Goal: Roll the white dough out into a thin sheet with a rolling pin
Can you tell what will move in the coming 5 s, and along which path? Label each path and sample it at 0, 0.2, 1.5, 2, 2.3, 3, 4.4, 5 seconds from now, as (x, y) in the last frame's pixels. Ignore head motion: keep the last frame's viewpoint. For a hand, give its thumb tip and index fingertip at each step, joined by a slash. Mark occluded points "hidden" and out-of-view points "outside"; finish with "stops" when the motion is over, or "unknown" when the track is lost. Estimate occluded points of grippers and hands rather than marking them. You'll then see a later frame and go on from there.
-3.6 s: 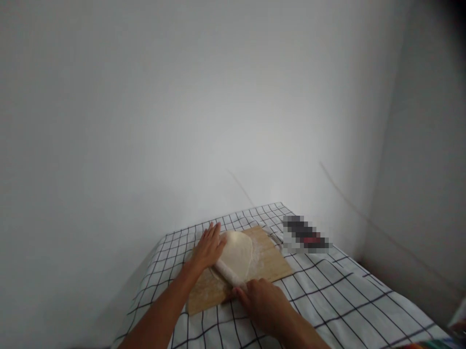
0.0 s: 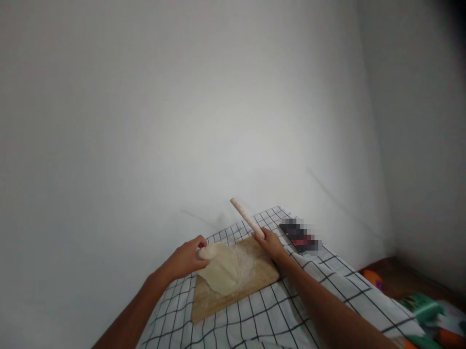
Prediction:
wooden rolling pin: (250, 221) (251, 222) (244, 233) (240, 264) (238, 262) (242, 263) stops
white dough sheet: (219, 268) (204, 269) (219, 263) stops
left hand: (206, 261)/(207, 250) (192, 265)/(197, 252) (206, 224)/(210, 221) (225, 255)/(230, 248) (223, 254)/(227, 248) (227, 258)/(229, 247) (227, 257)/(228, 247) (231, 257)/(230, 247)
right hand: (254, 233)/(257, 239) (254, 233)/(257, 238) (248, 243)/(258, 248) (245, 248)/(262, 257) (243, 244)/(260, 252) (250, 249)/(249, 248) (246, 240)/(245, 238) (250, 242)/(249, 239)

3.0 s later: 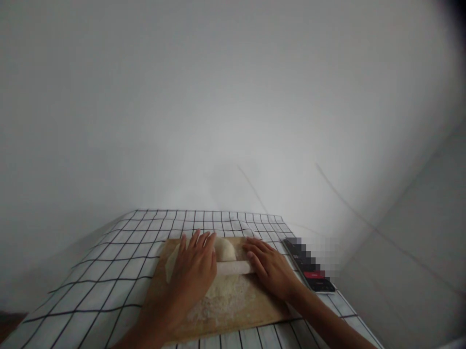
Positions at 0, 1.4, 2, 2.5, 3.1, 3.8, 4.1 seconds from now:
wooden rolling pin: (230, 268) (230, 262) (232, 264) (233, 262) (236, 275) (229, 257) (230, 260)
left hand: (210, 252)/(216, 237) (212, 251)/(215, 236) (216, 253)/(217, 237) (217, 253)/(218, 237) (225, 278)/(223, 252) (214, 250)/(214, 235) (216, 252)/(213, 236)
right hand: (250, 256)/(242, 250) (242, 238)/(235, 233) (247, 244)/(240, 236) (246, 238)/(239, 233) (257, 262)/(248, 252) unknown

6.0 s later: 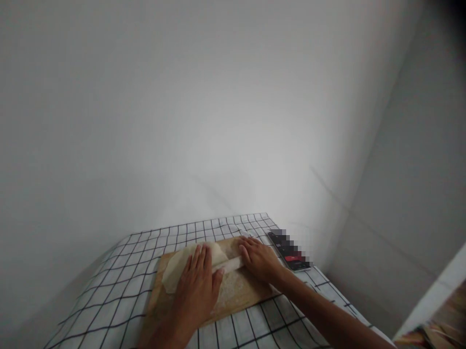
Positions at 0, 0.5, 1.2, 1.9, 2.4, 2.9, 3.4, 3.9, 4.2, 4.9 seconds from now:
wooden rolling pin: (227, 267) (223, 262) (223, 259) (228, 266) (218, 256) (227, 260) (237, 279) (214, 261) (210, 255) (214, 263)
left hand: (220, 270)/(212, 249) (217, 264)/(209, 246) (221, 258)/(208, 242) (229, 276)/(222, 253) (209, 254)/(210, 243) (223, 259)/(213, 243) (241, 310)/(233, 273) (200, 263)/(199, 249) (197, 248)/(195, 240) (202, 258)/(196, 244)
right hand: (241, 247)/(237, 244) (233, 238)/(231, 239) (229, 234)/(230, 239) (242, 246)/(238, 243) (224, 233)/(228, 237) (237, 238)/(234, 239) (249, 277)/(253, 268) (222, 259)/(239, 259) (219, 238)/(232, 249) (227, 246)/(223, 244)

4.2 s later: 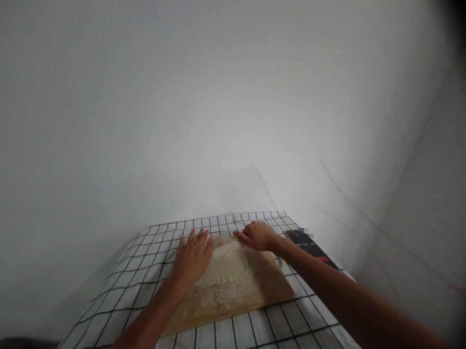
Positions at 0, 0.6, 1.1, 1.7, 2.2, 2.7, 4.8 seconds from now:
wooden rolling pin: (224, 249) (229, 258) (231, 273) (226, 257) (233, 282) (226, 266) (265, 243)
white dough sheet: (217, 263) (217, 263) (217, 263) (217, 263) (217, 263) (217, 263) (233, 266)
left hand: (211, 241)/(209, 234) (217, 251)/(210, 237) (221, 286)/(219, 260) (214, 255)/(212, 242) (213, 309)/(225, 277) (214, 273)/(220, 253) (218, 255)/(233, 246)
right hand: (234, 232)/(247, 245) (242, 241)/(237, 239) (250, 272)/(245, 257) (238, 238)/(234, 237) (254, 282)/(245, 264) (241, 244)/(237, 241) (278, 250)/(280, 260)

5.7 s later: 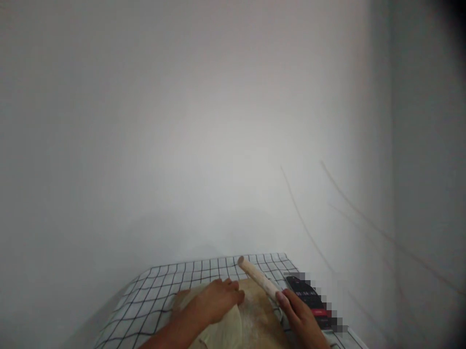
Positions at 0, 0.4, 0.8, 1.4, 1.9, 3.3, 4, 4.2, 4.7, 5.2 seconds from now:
wooden rolling pin: (266, 285) (254, 302) (233, 323) (230, 310) (235, 316) (233, 306) (239, 317) (234, 310) (237, 310) (238, 327)
white dough sheet: (216, 321) (214, 307) stops
left hand: (225, 301)/(239, 299) (196, 264)/(203, 262) (212, 287)/(220, 283) (216, 295)/(221, 289) (217, 306)/(220, 287) (213, 301)/(217, 286) (225, 316)/(223, 294) (220, 305)/(220, 290) (222, 306)/(222, 290) (226, 338)/(228, 306)
right hand: (278, 294)/(282, 309) (266, 304)/(280, 321) (237, 280)/(255, 293) (240, 277)/(254, 290) (246, 289)/(249, 297) (240, 276)/(238, 280) (257, 298)/(251, 292) (246, 281)/(243, 279) (248, 287)/(243, 283) (257, 318)/(251, 303)

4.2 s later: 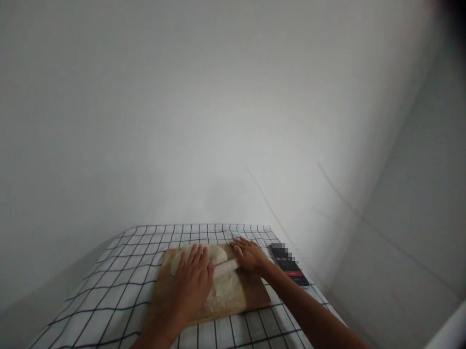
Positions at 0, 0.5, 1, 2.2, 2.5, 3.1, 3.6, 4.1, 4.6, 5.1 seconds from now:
wooden rolling pin: (221, 269) (225, 269) (226, 283) (227, 280) (228, 286) (218, 266) (224, 274) (225, 280) (217, 264) (223, 271)
left hand: (210, 266)/(210, 253) (212, 267)/(212, 253) (216, 292)/(219, 267) (221, 292)/(218, 264) (224, 301)/(222, 270) (208, 270)/(212, 258) (223, 283)/(215, 259) (224, 293)/(220, 265) (208, 271)/(212, 258) (222, 278)/(215, 257)
right hand: (235, 247)/(230, 245) (237, 252)/(230, 248) (244, 278)/(238, 265) (245, 271)/(239, 262) (245, 280)/(241, 263) (223, 235)/(226, 244) (240, 253)/(234, 251) (242, 259)/(237, 257) (222, 237)/(226, 242) (239, 252)/(234, 251)

